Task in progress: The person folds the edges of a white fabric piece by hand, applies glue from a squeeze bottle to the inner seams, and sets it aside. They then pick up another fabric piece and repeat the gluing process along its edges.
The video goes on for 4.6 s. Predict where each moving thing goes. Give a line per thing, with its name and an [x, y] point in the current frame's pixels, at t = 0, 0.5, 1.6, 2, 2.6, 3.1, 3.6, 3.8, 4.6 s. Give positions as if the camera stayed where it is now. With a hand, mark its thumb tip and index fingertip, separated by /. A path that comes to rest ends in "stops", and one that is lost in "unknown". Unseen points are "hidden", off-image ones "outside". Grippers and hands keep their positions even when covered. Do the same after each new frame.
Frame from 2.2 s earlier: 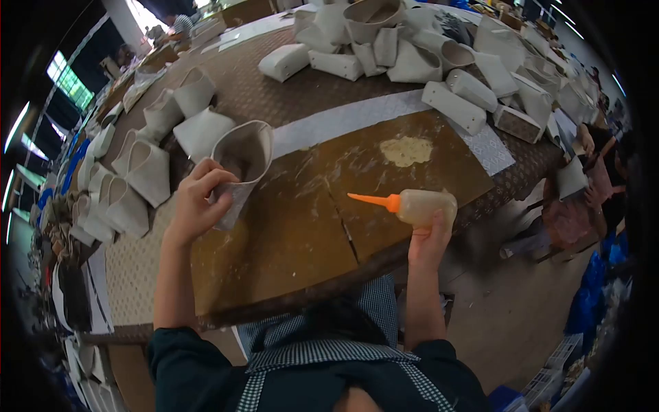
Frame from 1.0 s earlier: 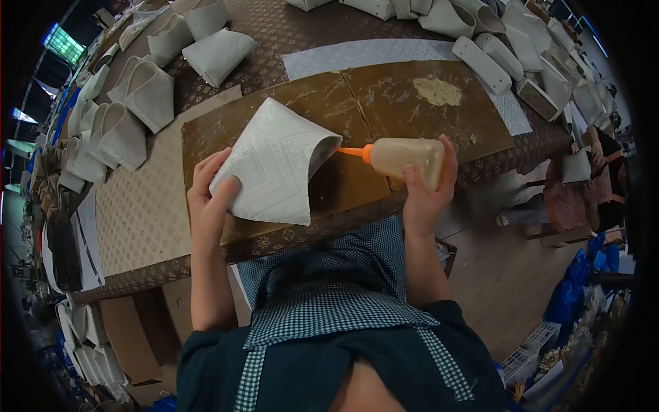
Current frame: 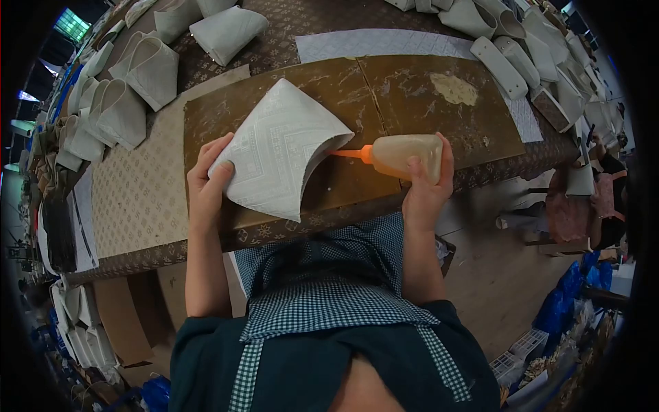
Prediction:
glue squeeze bottle with orange nozzle: [402, 157] [386, 160] [368, 184] [378, 191] [411, 172] [405, 161] [399, 172] [393, 179] [421, 154]
white embossed fabric bag piece: [280, 151] [280, 150] [280, 152] [278, 151] [287, 120] [292, 117] [294, 119] [297, 122] [275, 134]
left hand: [230, 166]/[232, 140] [229, 166]/[232, 139] [230, 166]/[232, 139] [278, 92]/[270, 83] [237, 71]/[243, 46] [241, 72]/[251, 49] [243, 77]/[249, 52] [259, 88]/[253, 56] [215, 162]/[212, 139]
right hand: [410, 157]/[438, 136] [395, 158]/[420, 133] [376, 182]/[393, 150] [390, 190]/[402, 160] [421, 175]/[448, 149] [408, 164]/[445, 139] [406, 174]/[438, 149] [404, 180]/[427, 153] [431, 159]/[465, 139]

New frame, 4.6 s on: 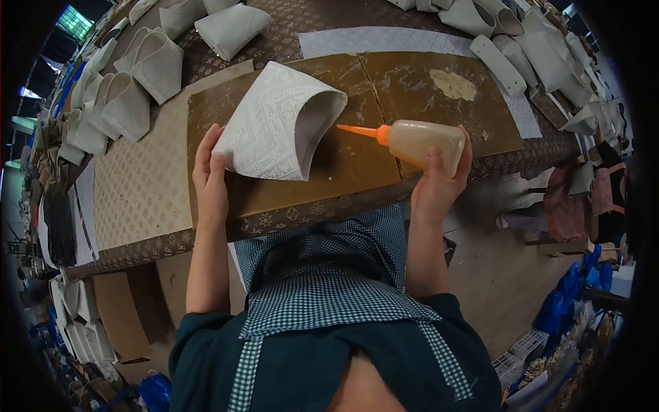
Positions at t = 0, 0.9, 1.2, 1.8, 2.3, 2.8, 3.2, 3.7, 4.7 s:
glue squeeze bottle with orange nozzle: [420, 143] [394, 131] [386, 134] [377, 146] [387, 152] [386, 156] [397, 149] [390, 162] [392, 166]
white embossed fabric bag piece: [278, 124] [281, 127] [282, 127] [284, 126] [283, 127] [286, 120] [292, 114] [294, 117] [286, 121]
left hand: [219, 150]/[216, 128] [239, 138]/[235, 121] [239, 138]/[235, 120] [240, 138]/[236, 119] [305, 55]/[291, 50] [307, 61]/[296, 51] [277, 69]/[272, 45] [283, 74]/[275, 50] [276, 83]/[269, 57]
right hand: [430, 147]/[463, 129] [401, 129]/[427, 111] [394, 132]/[417, 112] [384, 143]/[400, 117] [397, 149]/[410, 125] [394, 156]/[415, 126] [402, 151]/[431, 126] [397, 165]/[425, 137] [399, 168]/[427, 143]

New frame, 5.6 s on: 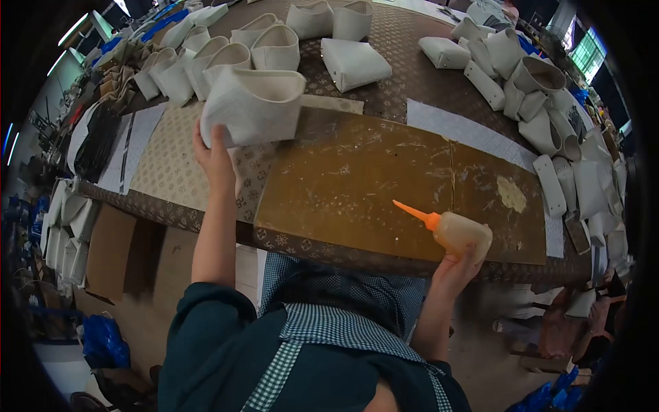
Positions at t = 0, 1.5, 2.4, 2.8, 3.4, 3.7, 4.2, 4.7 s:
glue squeeze bottle with orange nozzle: [458, 234] [502, 238] [514, 225] [517, 216] [512, 223] stops
left hand: [222, 125]/[208, 115] [422, 159]/[431, 148] [415, 171]/[410, 153] [412, 169]/[407, 158] [414, 177]/[414, 166] [416, 178]/[415, 167] [409, 169]/[406, 163] [409, 169]/[406, 165]
right hand: [471, 241]/[485, 227] [503, 243]/[519, 241] [524, 231]/[525, 222] [528, 223]/[529, 214] stops

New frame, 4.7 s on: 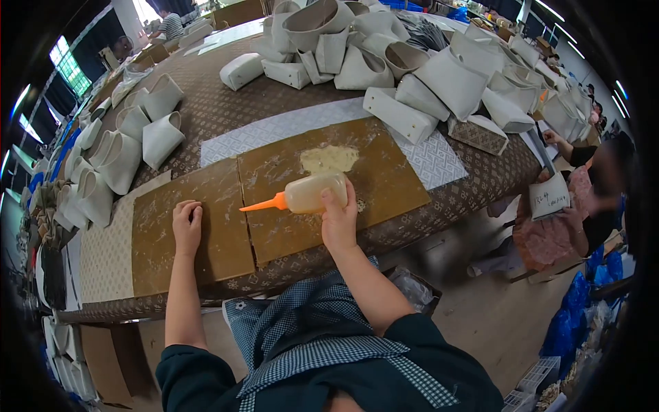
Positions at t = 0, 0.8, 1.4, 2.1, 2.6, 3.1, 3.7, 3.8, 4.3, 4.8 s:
glue squeeze bottle with orange nozzle: [311, 194] [324, 188] [391, 145] [394, 145] [408, 158] [400, 192] [410, 230] [408, 229] [391, 215] [382, 229]
white embossed fabric bag piece: [285, 73] [285, 73] [285, 73] [273, 50] [192, 156] [191, 166] [191, 166] [191, 166] [196, 151] [211, 195]
creased white fabric bag piece: [331, 51] [331, 51] [331, 51] [322, 60] [245, 165] [235, 159] [244, 148] [251, 138] [264, 122] [264, 122]
wide white fabric bag piece: [315, 23] [315, 23] [315, 23] [307, 23] [268, 126] [290, 164] [304, 147] [310, 135] [337, 92] [337, 92]
left hand: [197, 208]/[197, 205] [196, 211]/[196, 207] [300, 91]/[292, 67] [301, 62]/[291, 54] [234, 168]/[241, 136] [279, 221]/[274, 189] [292, 188]/[273, 169] [305, 172]/[287, 151] [215, 165]/[191, 150] [187, 225]/[179, 203]
right hand: [324, 190]/[335, 172] [342, 184]/[344, 171] [408, 146]/[403, 139] [413, 145]/[406, 139] [424, 165]/[418, 154] [419, 198]/[410, 184] [431, 236]/[419, 216] [429, 233]/[417, 214] [411, 216]/[400, 200] [401, 228]/[395, 209]

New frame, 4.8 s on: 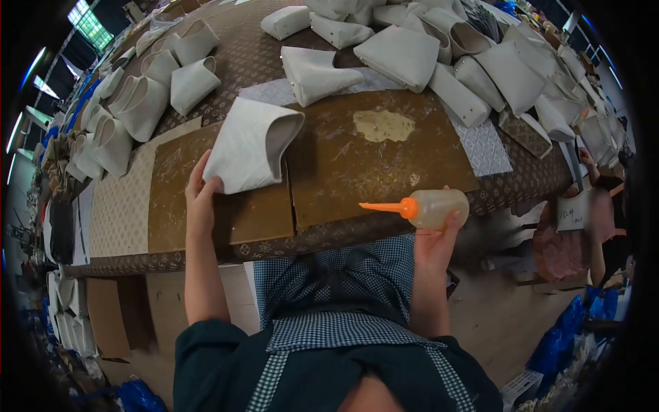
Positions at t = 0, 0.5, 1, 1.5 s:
glue squeeze bottle with orange nozzle: [435, 209] [442, 216] [440, 186] [437, 181]
white embossed fabric bag piece: [250, 146] [314, 171] [320, 163] [322, 164]
left hand: [219, 178]/[212, 153] [269, 182]/[266, 154] [287, 154]/[280, 138] [293, 154]/[284, 136]
right hand: [457, 212]/[449, 190] [455, 220]/[472, 198] [437, 192]/[478, 175] [441, 184]/[471, 170]

